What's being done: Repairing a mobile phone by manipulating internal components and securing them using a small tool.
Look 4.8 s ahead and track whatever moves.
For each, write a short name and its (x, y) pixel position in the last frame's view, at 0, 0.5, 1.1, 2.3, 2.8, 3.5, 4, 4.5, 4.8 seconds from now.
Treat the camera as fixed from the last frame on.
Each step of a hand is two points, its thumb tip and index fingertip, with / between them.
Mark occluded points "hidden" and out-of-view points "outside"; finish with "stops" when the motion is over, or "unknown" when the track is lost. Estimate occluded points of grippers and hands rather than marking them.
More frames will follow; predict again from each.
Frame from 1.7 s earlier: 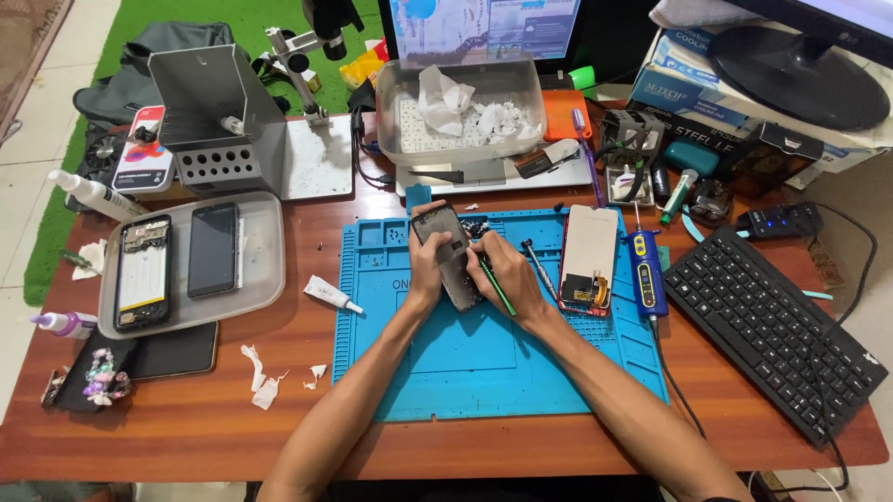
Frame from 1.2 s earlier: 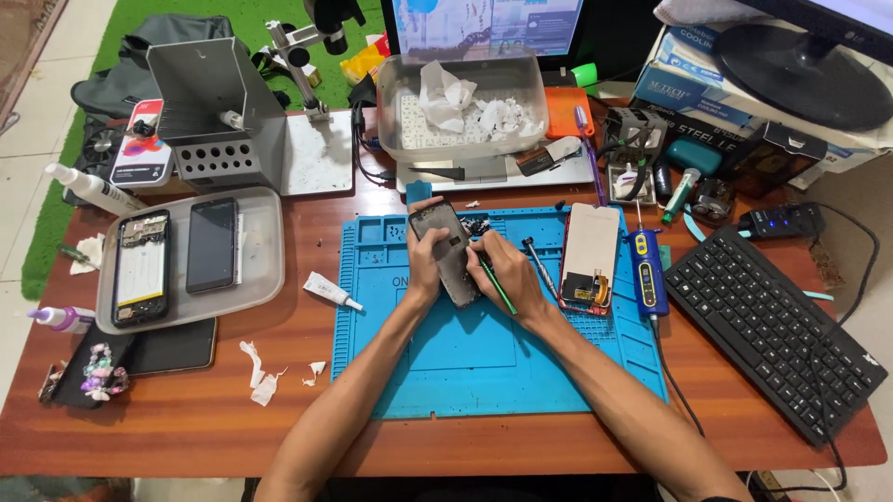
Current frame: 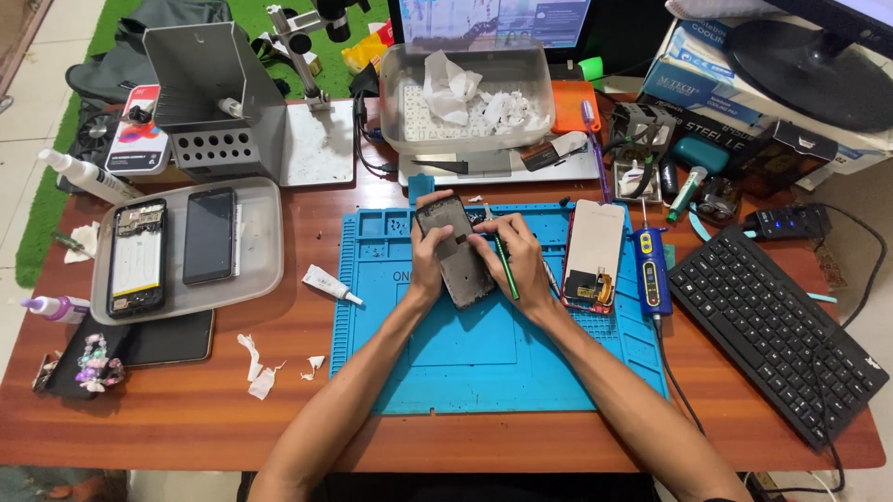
green-handled precision tool: (505, 266) (500, 273) (499, 273) (505, 271) (510, 259) (511, 279) (510, 279) stops
left hand: (450, 226)/(449, 190) (457, 231)/(459, 196) (457, 231)/(463, 196) (460, 230)/(464, 196) (447, 219)/(461, 201) (408, 204)/(441, 185) stops
right hand: (474, 233)/(476, 231) (479, 235)/(486, 240) (481, 235)/(488, 243) (480, 234)/(488, 239) (500, 220)/(492, 214) (481, 246)/(486, 243) (481, 246)/(483, 247) stops

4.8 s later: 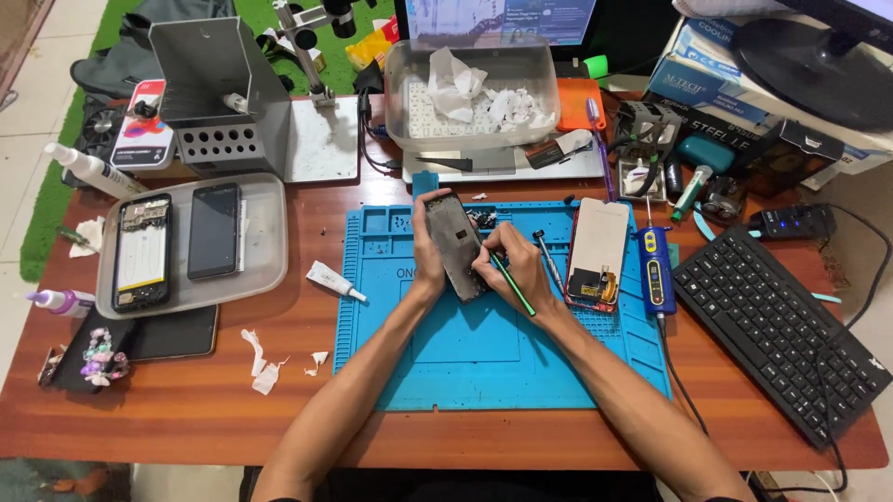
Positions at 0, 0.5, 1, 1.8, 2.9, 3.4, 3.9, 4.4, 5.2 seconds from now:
gray phone frame: (455, 247) (448, 243) (450, 244) (456, 246) (468, 257) (459, 252) (460, 252) (470, 261) (456, 250)
left hand: (413, 203)/(447, 187) (403, 204)/(437, 183) (404, 204)/(437, 183) (412, 203)/(448, 184) (462, 219)/(470, 197) (455, 217)/(463, 192) (454, 212)/(464, 198) (461, 223)/(471, 217) (445, 212)/(451, 217)
right hand: (484, 246)/(488, 251) (472, 246)/(478, 247) (476, 244)/(480, 249) (474, 240)/(479, 244) (483, 236)/(487, 237) (481, 246)/(486, 251) (478, 243)/(483, 249) (480, 237)/(485, 241) (482, 235)/(486, 230)

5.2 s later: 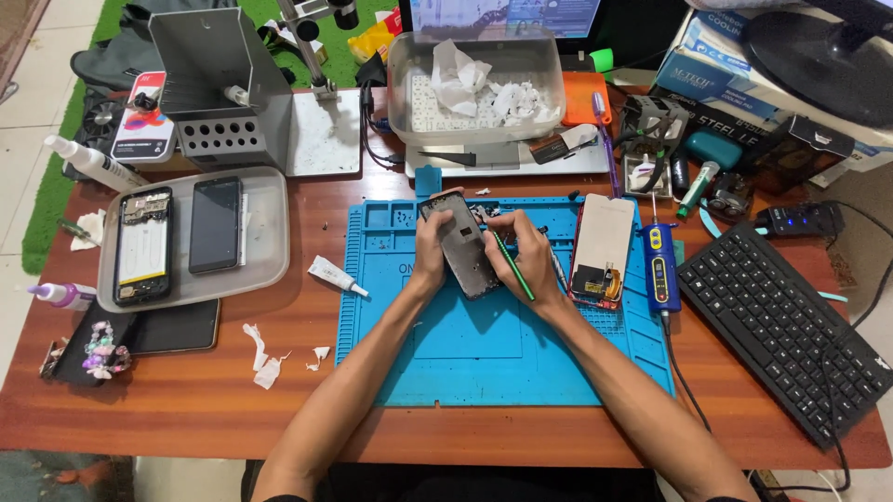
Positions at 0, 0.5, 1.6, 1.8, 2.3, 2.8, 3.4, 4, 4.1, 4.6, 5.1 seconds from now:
left hand: (448, 208)/(454, 212) (451, 205)/(456, 208) (448, 221)/(456, 214) (450, 220)/(458, 218) (463, 210)/(471, 205) (462, 201)/(463, 206) (463, 213)/(473, 189) (463, 208)/(470, 203) (464, 203)/(470, 203) (455, 211)/(465, 194) (456, 212)/(464, 186)

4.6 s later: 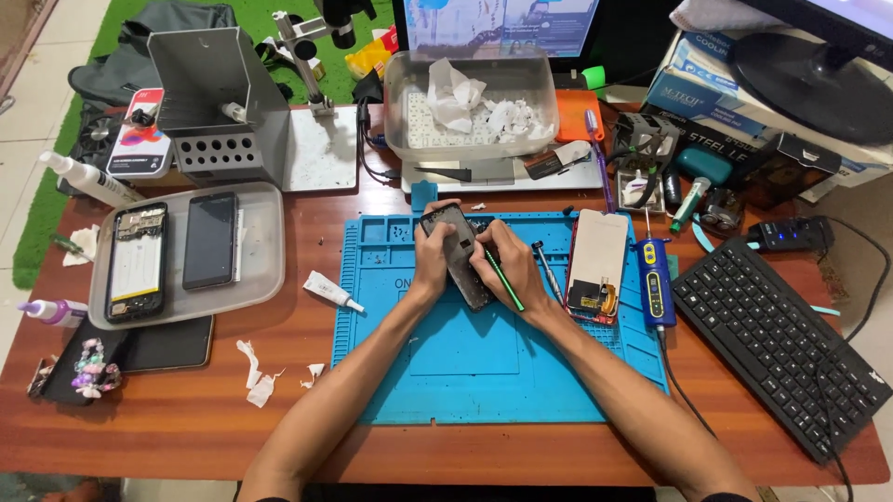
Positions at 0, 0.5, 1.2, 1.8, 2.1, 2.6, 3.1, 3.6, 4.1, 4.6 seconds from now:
left hand: (450, 226)/(460, 209) (451, 227)/(459, 202) (459, 219)/(462, 233) (458, 218)/(459, 233) (446, 226)/(449, 231) (461, 220)/(469, 227) (451, 223)/(450, 224) (461, 231)/(458, 228) (449, 225)/(450, 222) (459, 231)/(457, 230)

